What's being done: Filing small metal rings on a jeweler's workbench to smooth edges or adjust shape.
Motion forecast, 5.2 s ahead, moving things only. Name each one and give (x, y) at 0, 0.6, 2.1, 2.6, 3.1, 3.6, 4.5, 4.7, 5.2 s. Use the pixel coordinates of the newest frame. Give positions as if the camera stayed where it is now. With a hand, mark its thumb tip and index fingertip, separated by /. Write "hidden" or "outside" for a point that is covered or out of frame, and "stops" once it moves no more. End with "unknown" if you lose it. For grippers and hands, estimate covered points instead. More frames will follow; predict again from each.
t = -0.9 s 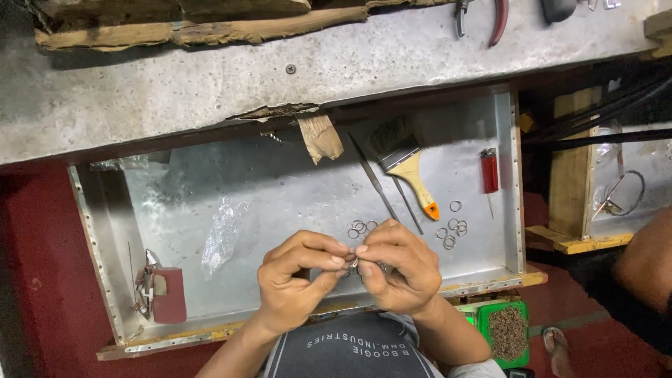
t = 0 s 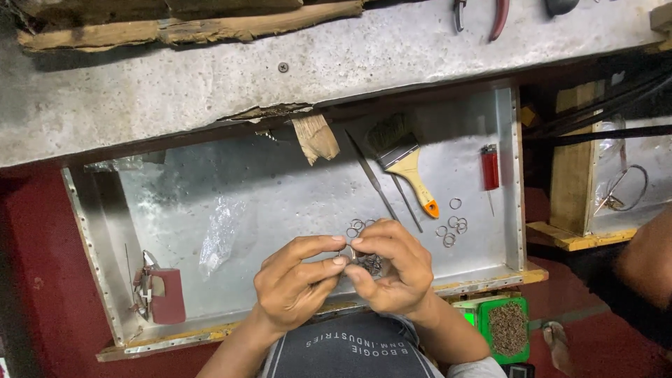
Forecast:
small metal ring: (348, 254) (336, 249) (321, 170) (321, 174) (317, 174) stops
pointed metal hand file: (373, 180) (373, 180) (364, 197) (340, 190) (308, 155) (324, 169) (333, 184) (311, 157) (337, 189)
left hand: (342, 259)/(340, 260) (332, 250)/(319, 238) (318, 170)/(311, 164) (315, 170)/(311, 164) stops
right hand: (349, 267)/(356, 244) (397, 189)/(404, 185) (387, 230)/(386, 220) (374, 223)/(363, 213) (363, 191)/(338, 185) (373, 202)/(347, 195) (373, 215)/(352, 208) (362, 195)/(336, 188) (376, 218)/(355, 211)

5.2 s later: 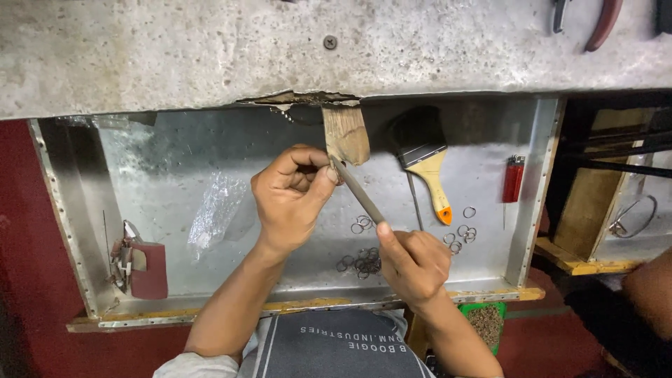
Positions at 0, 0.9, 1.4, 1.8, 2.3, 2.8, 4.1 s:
pointed metal hand file: (373, 211) (345, 185) (356, 204) (359, 209) (360, 212) (357, 183) (358, 196)
right hand: (397, 232)/(377, 224) (381, 213)/(355, 207) (382, 228)/(361, 220) (381, 234)/(365, 225) (382, 235)/(365, 227) (380, 217)/(367, 209) (374, 239)/(377, 222)

